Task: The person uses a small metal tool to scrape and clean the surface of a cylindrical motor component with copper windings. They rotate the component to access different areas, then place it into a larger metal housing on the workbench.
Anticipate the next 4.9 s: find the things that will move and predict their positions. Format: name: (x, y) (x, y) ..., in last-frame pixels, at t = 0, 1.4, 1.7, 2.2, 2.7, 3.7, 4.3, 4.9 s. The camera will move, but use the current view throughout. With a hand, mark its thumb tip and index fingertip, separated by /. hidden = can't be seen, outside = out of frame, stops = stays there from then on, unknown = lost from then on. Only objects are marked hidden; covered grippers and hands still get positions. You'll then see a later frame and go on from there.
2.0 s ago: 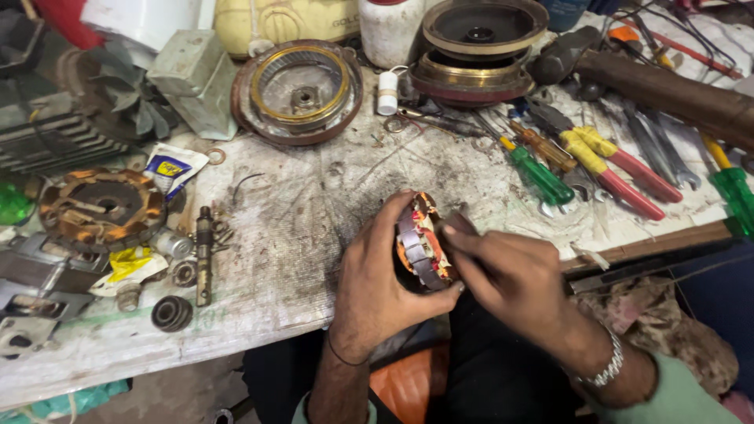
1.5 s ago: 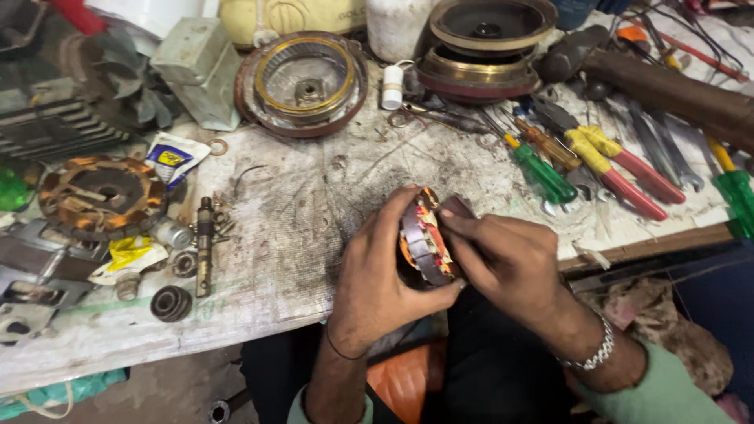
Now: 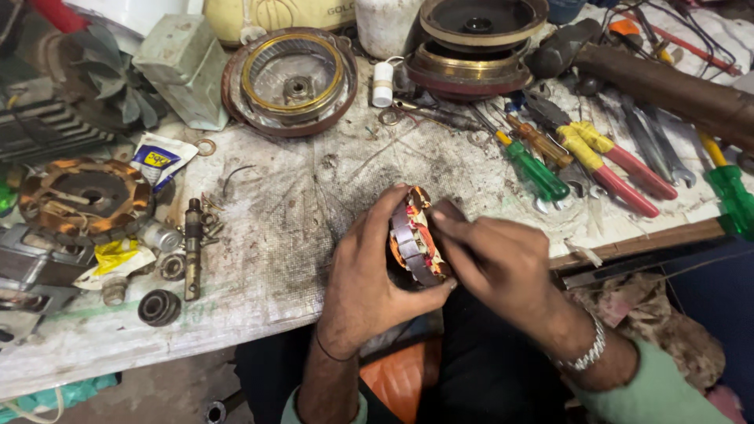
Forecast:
round motor stator with copper windings: (416, 238) (420, 240) (421, 239) (417, 235) (414, 225) (412, 218) (414, 218) (417, 221)
small dark brown piece of sandpaper: (447, 211) (452, 212) (453, 217) (450, 210) (447, 204) (445, 189) (435, 181) (439, 182)
left hand: (446, 285)/(399, 184) (453, 281)/(396, 184) (452, 282)/(395, 182) (448, 278)/(392, 179) (446, 266)/(390, 167) (446, 260)/(387, 162) (453, 263)/(390, 166) (449, 264)/(393, 166)
right hand: (446, 240)/(439, 219) (452, 243)/(446, 219) (453, 249)/(446, 223) (449, 244)/(442, 219) (445, 235)/(438, 208) (444, 221)/(441, 199) (437, 216)/(432, 194) (441, 221)/(437, 197)

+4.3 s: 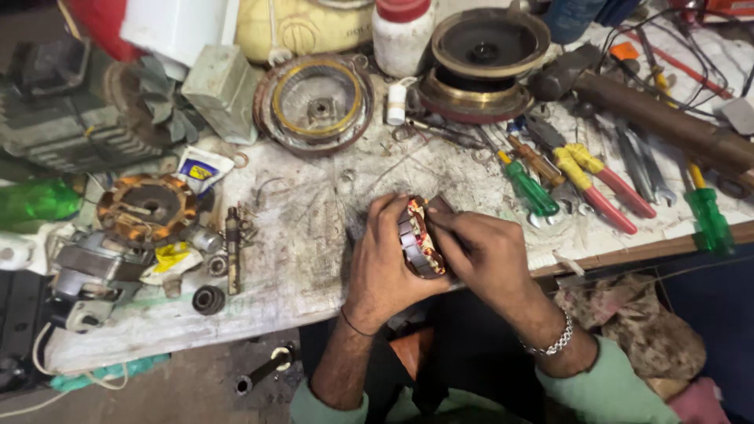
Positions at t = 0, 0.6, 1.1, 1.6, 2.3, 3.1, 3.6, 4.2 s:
small dark brown piece of sandpaper: (439, 206) (442, 207) (442, 215) (445, 221) (445, 214) stops
left hand: (453, 274)/(402, 195) (448, 275)/(404, 195) (449, 275)/(402, 194) (448, 271)/(402, 192) (442, 270)/(397, 189) (445, 263)/(399, 183) stops

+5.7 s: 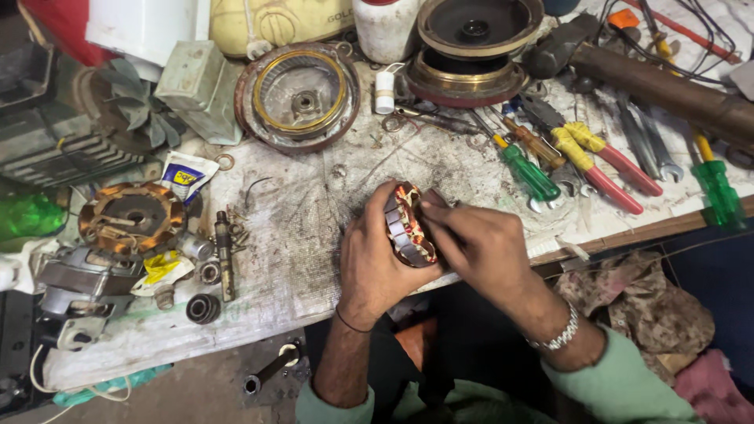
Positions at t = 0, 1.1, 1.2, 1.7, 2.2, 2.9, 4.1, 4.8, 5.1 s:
small dark brown piece of sandpaper: (432, 199) (444, 211) (440, 206) (433, 208) (432, 209) (429, 205) (425, 199) stops
left hand: (441, 257)/(392, 179) (437, 256)/(385, 185) stops

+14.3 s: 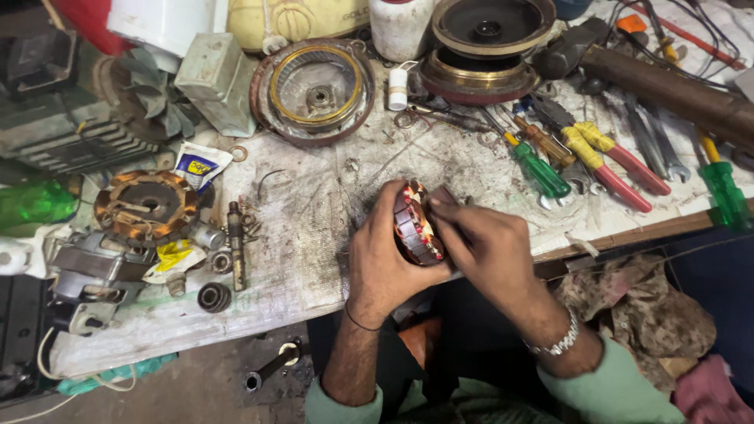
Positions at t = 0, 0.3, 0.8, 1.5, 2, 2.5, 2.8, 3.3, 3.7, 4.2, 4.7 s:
left hand: (448, 261)/(399, 179) (450, 260)/(399, 179) (451, 259)/(399, 178) (451, 244)/(393, 177) (444, 255)/(400, 180) (445, 256)/(401, 181) (443, 255)/(400, 180) (444, 257)/(398, 180) (441, 255)/(398, 179) (453, 257)/(397, 183) (445, 260)/(400, 183)

